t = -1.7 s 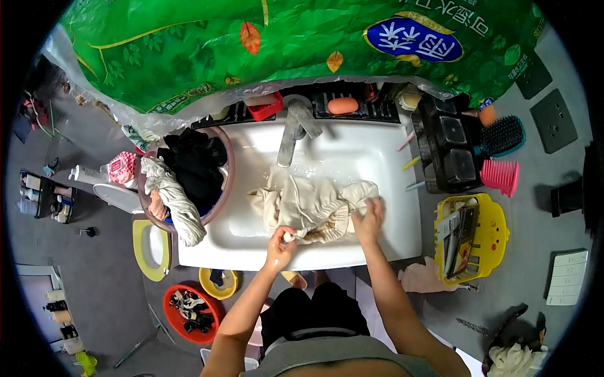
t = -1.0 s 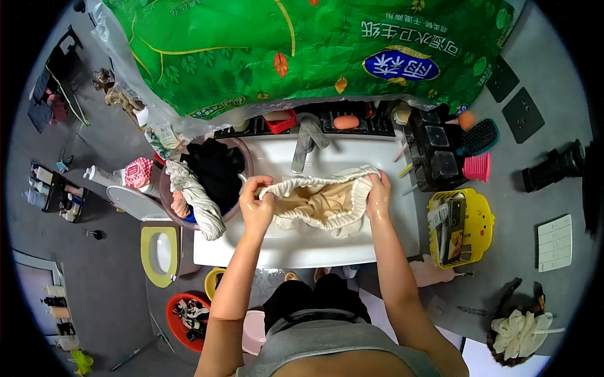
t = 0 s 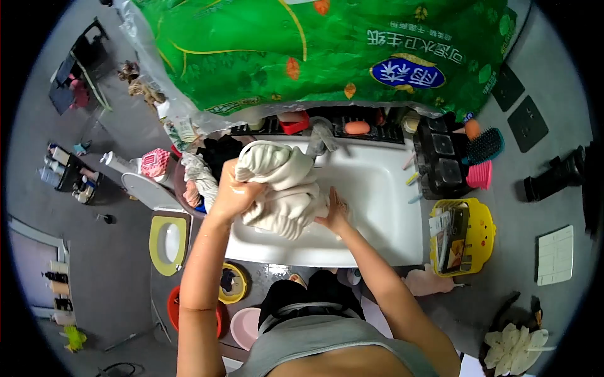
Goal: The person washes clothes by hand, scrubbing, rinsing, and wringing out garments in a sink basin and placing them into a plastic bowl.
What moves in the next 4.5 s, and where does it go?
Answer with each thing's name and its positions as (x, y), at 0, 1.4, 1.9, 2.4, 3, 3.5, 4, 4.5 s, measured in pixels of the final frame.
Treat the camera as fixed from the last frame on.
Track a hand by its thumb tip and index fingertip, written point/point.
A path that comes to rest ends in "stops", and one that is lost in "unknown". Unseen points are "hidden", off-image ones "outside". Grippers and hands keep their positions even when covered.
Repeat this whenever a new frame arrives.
cream trousers: (279, 188) (322, 211) (303, 204) (305, 202) (302, 203) (307, 206) (309, 222) (318, 229)
left hand: (265, 181)/(273, 164) (310, 222)/(332, 240) (294, 198)/(313, 193) (303, 201)/(316, 200) (287, 201)/(315, 208) (297, 202)/(314, 199) (304, 213)/(320, 214) (322, 218)/(329, 224)
right hand: (316, 217)/(332, 188) (355, 203)/(359, 197) (326, 210)/(317, 206) (330, 215)/(334, 209) (312, 214)/(312, 217) (324, 216)/(308, 219) (325, 194)/(307, 195) (324, 208)/(331, 198)

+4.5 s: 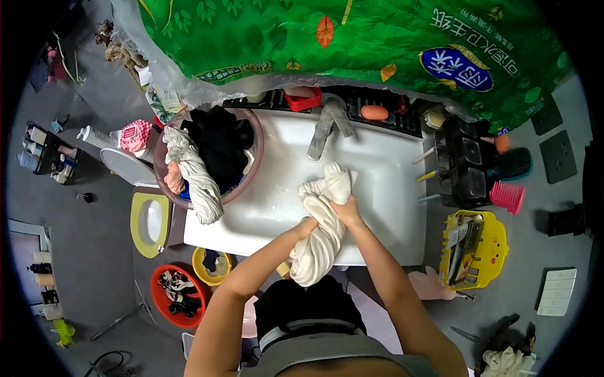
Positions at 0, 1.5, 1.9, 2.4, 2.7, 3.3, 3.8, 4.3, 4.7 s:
cream trousers: (321, 224) (303, 242) (301, 242) (315, 237) (344, 232) (372, 227) (379, 239) (375, 232) (384, 229)
metal drain stopper: hidden hidden (339, 167) (362, 196) (362, 196) (362, 196) (362, 196) (362, 196) (354, 190)
left hand: (327, 214)/(334, 219) (275, 205)/(286, 201) (273, 206)/(279, 203) (296, 204)/(312, 199) (331, 203)/(347, 197) (363, 220)/(344, 198) (378, 254)/(376, 234) (358, 232)/(357, 228) (307, 190)/(315, 191)
right hand: (329, 200)/(336, 188) (315, 186)/(316, 175) (341, 182)/(345, 177) (356, 216)/(358, 209) (365, 240)/(370, 219) (392, 233)/(401, 219) (395, 238)/(412, 229) (393, 226)/(404, 215) (353, 146)/(346, 142)

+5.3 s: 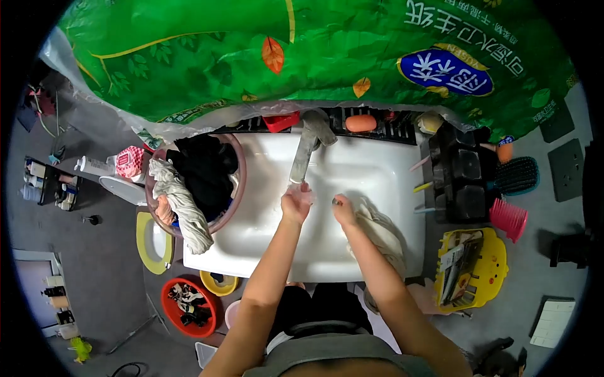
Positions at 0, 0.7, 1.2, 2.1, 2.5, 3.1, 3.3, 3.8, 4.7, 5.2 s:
metal drain stopper: (335, 201) (339, 198) (343, 184) (318, 191) (315, 194) (306, 199) stops
left hand: (292, 188)/(298, 182) (301, 204)/(305, 201) (317, 199)/(302, 191) (282, 226)/(274, 206) (318, 254)/(323, 251) (286, 216)/(292, 216) (287, 217)/(294, 217) (286, 218)/(292, 217) (306, 230)/(310, 228) (347, 244)/(352, 245)
right hand: (334, 203)/(334, 197) (335, 198)/(345, 194) (346, 188)/(351, 186) (316, 196)/(323, 191) (314, 198)/(322, 193) (306, 202)/(310, 195) (307, 202)/(311, 199) (308, 200)/(308, 195) (344, 228)/(349, 210) (383, 252)/(402, 236)

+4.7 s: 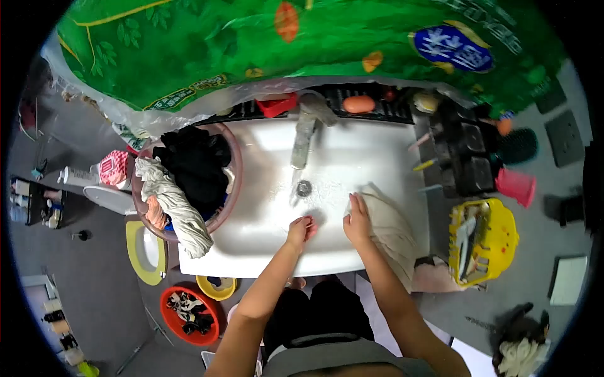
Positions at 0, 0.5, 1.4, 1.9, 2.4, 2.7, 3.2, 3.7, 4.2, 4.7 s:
cream trousers: (389, 232) (378, 226) (357, 189) (368, 191) stops
light grey twisted garment: (176, 207) (176, 207) (176, 207) (176, 207) (179, 203) (261, 219) (333, 231) (364, 198) (337, 190) (330, 201)
peach pink garment: (155, 213) (155, 213) (155, 213) (155, 213) (146, 186) (140, 198) (179, 205) (323, 195) (294, 182) (294, 182)
left hand: (308, 220)/(312, 217) (353, 230)/(358, 231) (324, 214)/(326, 210) (195, 245)/(194, 241) (167, 213)/(147, 192) (144, 220)/(130, 210) (190, 246)/(156, 241) (337, 231)/(327, 211) (315, 236)/(312, 225) (177, 211)/(175, 205)
right hand: (348, 214)/(352, 195) (391, 234)/(408, 216) (370, 193)/(371, 182) (225, 222)/(223, 211) (193, 228)/(189, 197) (281, 255)/(283, 220) (337, 241)/(346, 219) (365, 212)/(371, 194) (330, 220)/(337, 206) (267, 218)/(265, 203)

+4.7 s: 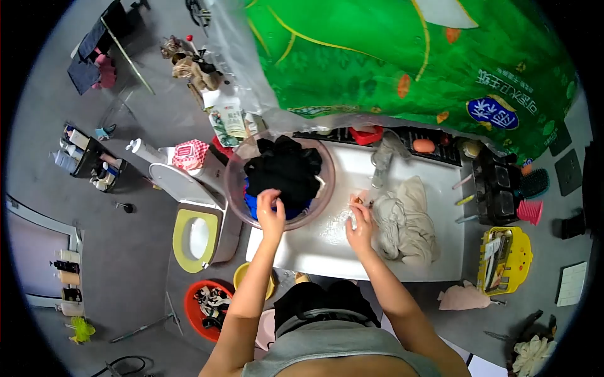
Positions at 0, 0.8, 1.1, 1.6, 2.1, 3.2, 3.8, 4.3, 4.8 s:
black bundled garment: (284, 179) (324, 197) (379, 231) (321, 230) stops
blue and white garment: (274, 210) (274, 210) (274, 210) (292, 195) (274, 188) (350, 237) stops
blue garment with red trim: (251, 202) (251, 202) (251, 202) (251, 202) hidden (267, 196) (257, 192) (249, 211) (360, 238)
shiny black garment: (288, 149) (288, 149) (288, 149) (288, 149) (288, 149) (288, 149) (288, 161) (309, 183) (384, 220)
white twisted garment: hidden (275, 175) (275, 175) (275, 175) (275, 175) (279, 180) (245, 176) stops
left hand: (278, 200)/(278, 194) (279, 217)/(273, 194) (278, 205)/(275, 197) (284, 216)/(274, 196) (256, 196)/(252, 182) (278, 205)/(257, 181) (259, 195)/(248, 183) (251, 221)/(232, 206) (357, 252)/(350, 235)
right hand: (350, 220)/(352, 208) (335, 203)/(339, 182) (389, 239)/(393, 219) (354, 222)/(354, 219) (315, 195)/(315, 187) (310, 200)/(310, 188) (287, 184)/(306, 170) (324, 207)/(328, 194) (401, 238)/(402, 230)

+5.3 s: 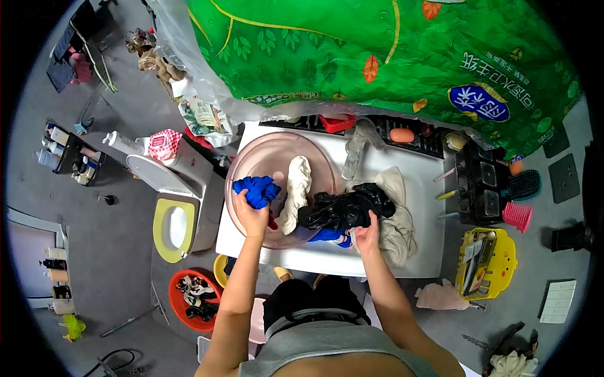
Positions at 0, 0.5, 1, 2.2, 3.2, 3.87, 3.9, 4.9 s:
blue garment with red trim: (257, 193) (220, 193) (214, 197) (283, 235) stops
shiny black garment: (347, 207) (342, 204) hidden (300, 199) stops
white twisted garment: (295, 192) (295, 192) (295, 192) (295, 192) (308, 203) (334, 201) (334, 200) hidden
translucent pink plastic basin: (282, 189) (253, 195) (253, 199) (354, 227) (409, 218) (416, 215) (415, 216) (341, 217)
left hand: (263, 200)/(247, 189) (223, 199)/(204, 189) (218, 203)/(202, 193) (287, 200)/(281, 187) (315, 204)/(306, 184) (340, 232)/(339, 227) (339, 231)/(338, 227) (282, 219)/(284, 213)
right hand: (369, 211)/(364, 207) (328, 195)/(321, 195) (314, 186)/(310, 187) (385, 270)/(382, 272) (440, 262)/(450, 252) (426, 265)/(443, 247) (426, 267)/(443, 248) (390, 246)/(389, 242)

